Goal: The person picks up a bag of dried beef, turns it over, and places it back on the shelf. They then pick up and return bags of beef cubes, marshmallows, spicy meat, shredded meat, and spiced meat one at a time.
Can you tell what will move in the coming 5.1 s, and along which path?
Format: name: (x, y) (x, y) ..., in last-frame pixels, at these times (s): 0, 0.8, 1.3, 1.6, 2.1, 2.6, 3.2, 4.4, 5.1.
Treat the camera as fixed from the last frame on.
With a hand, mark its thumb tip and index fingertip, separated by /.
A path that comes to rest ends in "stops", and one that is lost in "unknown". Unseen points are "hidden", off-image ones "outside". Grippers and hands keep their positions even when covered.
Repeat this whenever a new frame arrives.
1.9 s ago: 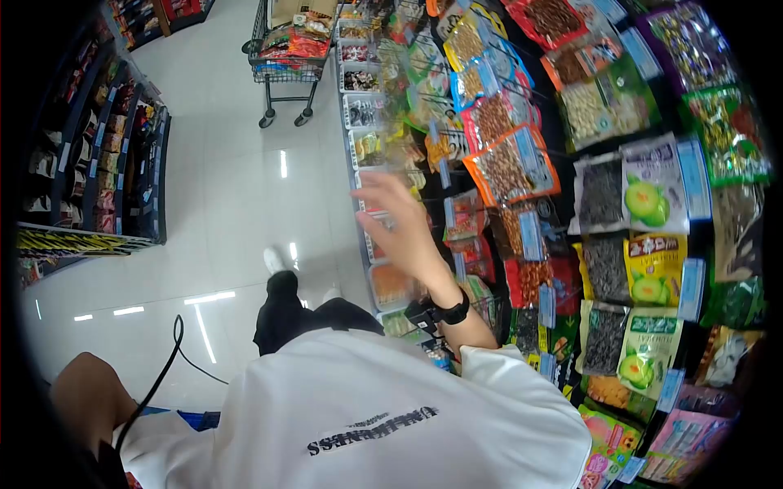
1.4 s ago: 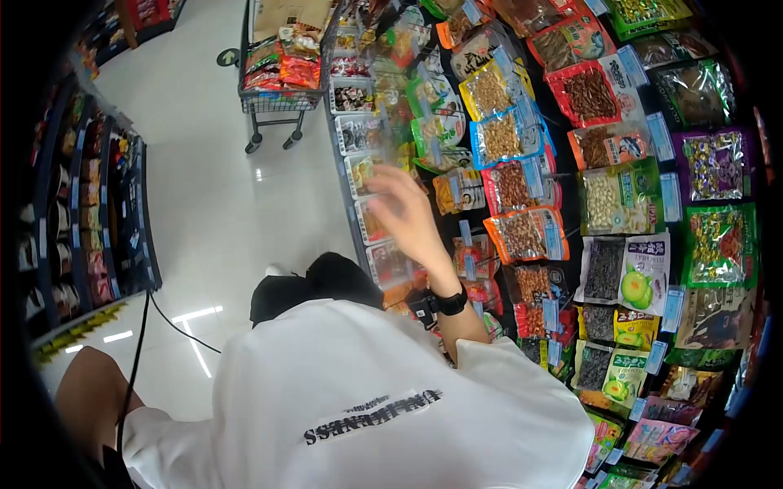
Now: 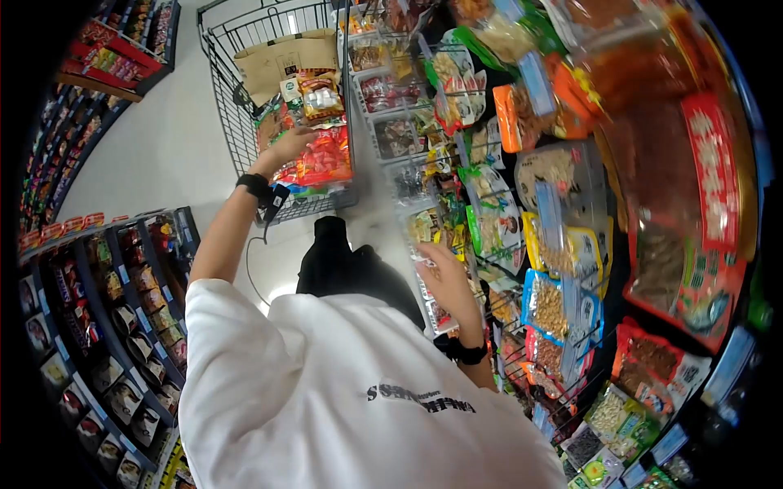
gold bag of chocolate marshmallows: (321, 97) (321, 96) (316, 90) (404, 222) (393, 357) (289, 402) (333, 476) outside outside
left hand: (318, 134)/(316, 134) (316, 109)/(313, 111) (294, 116)/(304, 106) (326, 241)/(342, 217) (348, 369)/(350, 333) (267, 402)/(269, 384) (308, 468)/(318, 457) outside outside
right hand: (419, 267)/(419, 249) (353, 199)/(358, 186) (381, 214)/(381, 189) (444, 288)/(442, 243) (401, 380)/(399, 359) (301, 418)/(305, 401) (336, 479)/(340, 470) outside outside

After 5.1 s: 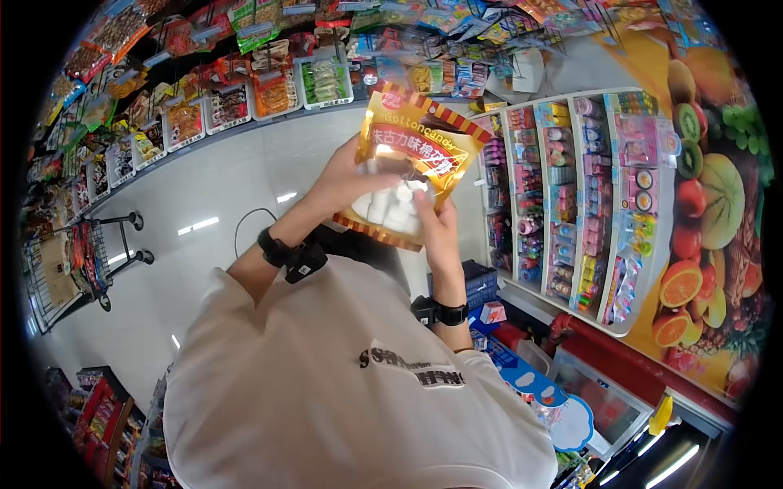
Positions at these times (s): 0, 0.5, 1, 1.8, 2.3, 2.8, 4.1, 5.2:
gold bag of chocolate marshmallows: (407, 166) (476, 110) (496, 69) (487, 47) (482, 27) hidden hidden hidden
left hand: (398, 179)/(396, 140) (478, 115)/(466, 87) (499, 72)/(488, 58) (476, 53)/(454, 27) (476, 37)/outside unknown
right hand: (418, 191)/(417, 176) (484, 130)/(476, 118) (515, 76)/(498, 75) (521, 54)/(527, 37) (510, 31)/(520, 8) unknown

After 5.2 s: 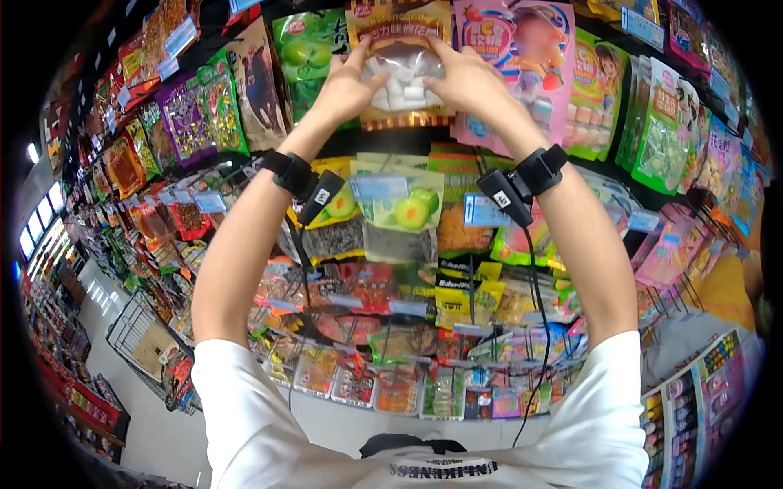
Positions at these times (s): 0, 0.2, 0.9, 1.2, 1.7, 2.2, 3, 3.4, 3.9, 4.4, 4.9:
red bag of spicy meat snack: (187, 369) (187, 369) (187, 369) (187, 369) (187, 369) (187, 369) (187, 369) (187, 369) (193, 367) (185, 364) (139, 344)
left hand: (387, 74)/(365, 40) (366, 102)/(352, 67) (263, 471)/(261, 459) outside (205, 455)/(203, 450) (182, 418)/(185, 416) (174, 375)/(176, 373) (172, 368)/(172, 369) (188, 373)/(188, 381) (182, 369)/(182, 374) (141, 349)/(140, 351)
right hand: (429, 78)/(435, 44) (438, 85)/(450, 61) (296, 446)/(293, 434) (301, 462)/(301, 455) (192, 414)/(190, 411) (184, 407)/(185, 407) (157, 356)/(159, 356) (151, 327)/(152, 329) (170, 338)/(174, 339) (157, 334)/(161, 335) (148, 322)/(150, 321)

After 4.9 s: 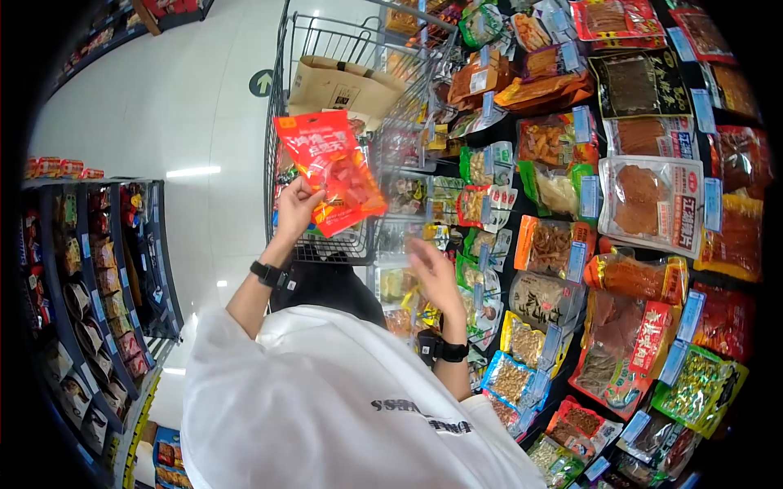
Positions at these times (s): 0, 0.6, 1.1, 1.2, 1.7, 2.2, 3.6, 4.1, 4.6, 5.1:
red bag of spicy meat snack: (330, 171) (434, 230) (461, 382) (456, 417) outside outside (419, 453) (426, 484) (422, 473) (426, 428)
left hand: (322, 190)/(315, 192) (388, 255)/(398, 226) (442, 382)/(456, 373) (436, 417)/(450, 409) outside outside/(404, 488) (402, 452)/(417, 439) outside/(421, 486) (411, 487)/(420, 477) (400, 425)/(413, 407)
right hand: (411, 259)/(413, 242) (432, 283)/(437, 268) (433, 411)/(442, 403) (421, 441)/(430, 433) outside outside (401, 475)/(409, 469) outside (398, 485)/(404, 479) (403, 443)/(419, 438)

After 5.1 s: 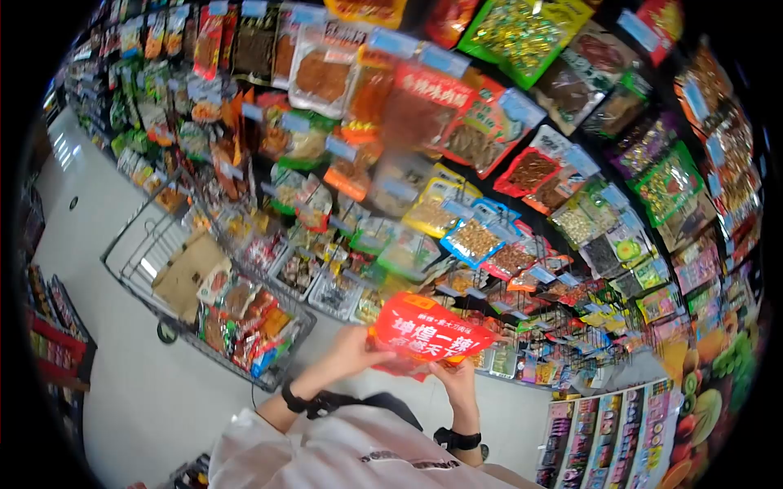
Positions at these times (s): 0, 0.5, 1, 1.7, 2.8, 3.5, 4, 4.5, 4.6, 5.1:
red bag of spicy meat snack: (425, 336) (351, 348) (320, 352) (288, 339) (226, 290) (215, 290) (262, 259) (349, 165) (355, 121) (402, 10)
wire shopping cart: (210, 291) (210, 291) (210, 291) (195, 288) (153, 226) (134, 210) (130, 160) stops
left hand: (392, 357)/(387, 337) (335, 360)/(330, 350) (312, 369)/(309, 368) (278, 356)/(268, 355) (219, 301)/(214, 295) (207, 301)/(206, 292) (244, 259)/(261, 241) (294, 149)/(325, 142) (293, 104)/(329, 108) outside
right hand: (427, 365)/(435, 348) (374, 347)/(370, 342) (325, 337)/(324, 341) (296, 323)/(298, 328) (234, 273)/(226, 262) (224, 281)/(222, 278) (286, 268)/(286, 264) (445, 183)/(441, 164) (464, 136)/(452, 127) outside

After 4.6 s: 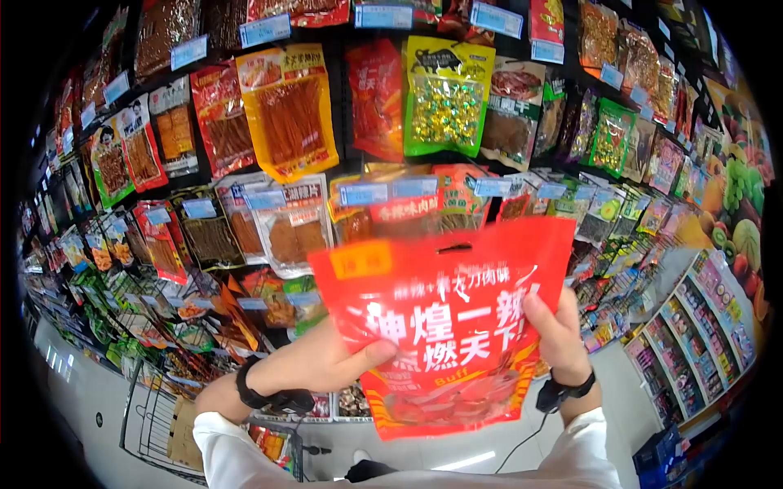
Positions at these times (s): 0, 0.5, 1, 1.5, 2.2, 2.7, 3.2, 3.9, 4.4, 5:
red bag of spicy meat snack: (445, 330) (368, 168) (380, 113) (380, 102) (378, 100) (374, 101) (361, 107) hidden hidden hidden
left hand: (395, 350)/(409, 326) (328, 92)/(339, 99) (342, 49)/(348, 56) (346, 36)/(352, 39) (351, 62)/(333, 54) (375, 91)/(365, 61) (365, 312)/(378, 284) (351, 429)/(360, 418) (322, 440)/(316, 428) (255, 468)/(246, 460)
right hand: (527, 298)/(506, 288) (419, 93)/(411, 99) (423, 46)/(421, 54) (421, 32)/(419, 36) (407, 56)/(427, 50) (391, 93)/(393, 67) (359, 323)/(343, 308) (377, 427)/(367, 415) (330, 392)/(321, 395) (259, 424)/(257, 430)

